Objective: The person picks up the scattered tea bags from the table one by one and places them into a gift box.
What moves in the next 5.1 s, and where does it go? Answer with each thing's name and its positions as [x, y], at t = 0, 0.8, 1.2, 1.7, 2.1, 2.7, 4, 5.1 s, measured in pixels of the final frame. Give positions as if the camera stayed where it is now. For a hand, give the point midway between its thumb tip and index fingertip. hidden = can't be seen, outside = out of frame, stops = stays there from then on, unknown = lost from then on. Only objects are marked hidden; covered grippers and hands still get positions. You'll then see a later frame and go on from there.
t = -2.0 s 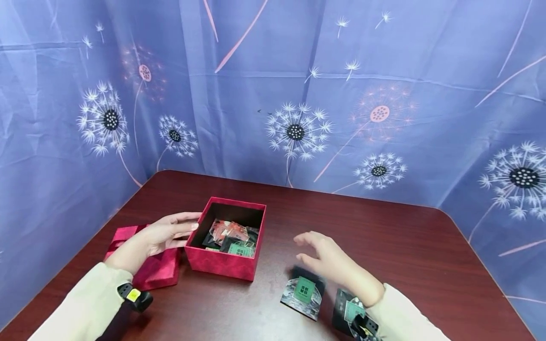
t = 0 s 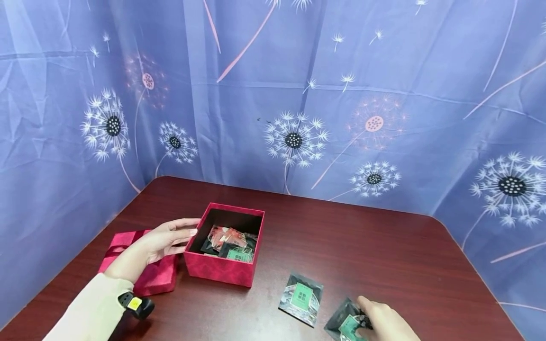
dark floral tea bag with green label: [349, 325] [345, 319] [335, 297] [315, 264] [294, 247] [267, 226] [224, 236] [221, 249]
right hand: [361, 326] [353, 313] [344, 285] [328, 248] [307, 231] [277, 210] [234, 221] [225, 234]

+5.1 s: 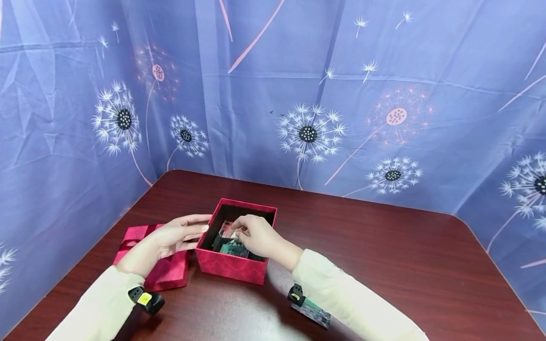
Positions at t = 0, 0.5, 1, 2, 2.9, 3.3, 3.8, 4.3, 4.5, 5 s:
dark gray tea bag with green label: [312, 312] [312, 312] [312, 312] [314, 302] [324, 306] [330, 304] [331, 293] [333, 282] [332, 273] [327, 256]
right hand: [237, 232] [259, 227] [287, 245] [312, 292] [325, 291] [333, 287] [335, 278] [338, 265] [338, 257] [336, 240]

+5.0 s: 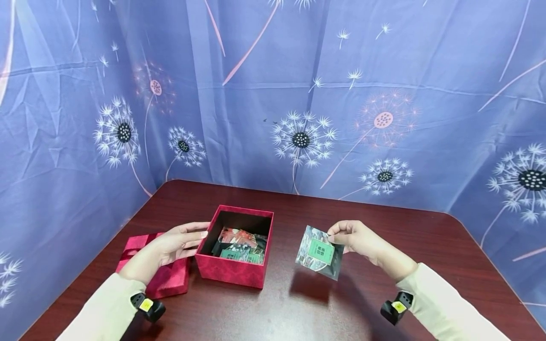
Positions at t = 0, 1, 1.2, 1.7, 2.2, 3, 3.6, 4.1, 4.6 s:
dark gray tea bag with green label: [320, 253] [285, 223] [278, 221] [266, 218] [253, 220] [247, 227] [250, 233] stops
right hand: [331, 240] [296, 214] [290, 211] [277, 207] [265, 208] [256, 213] [256, 219] [264, 212] [294, 221]

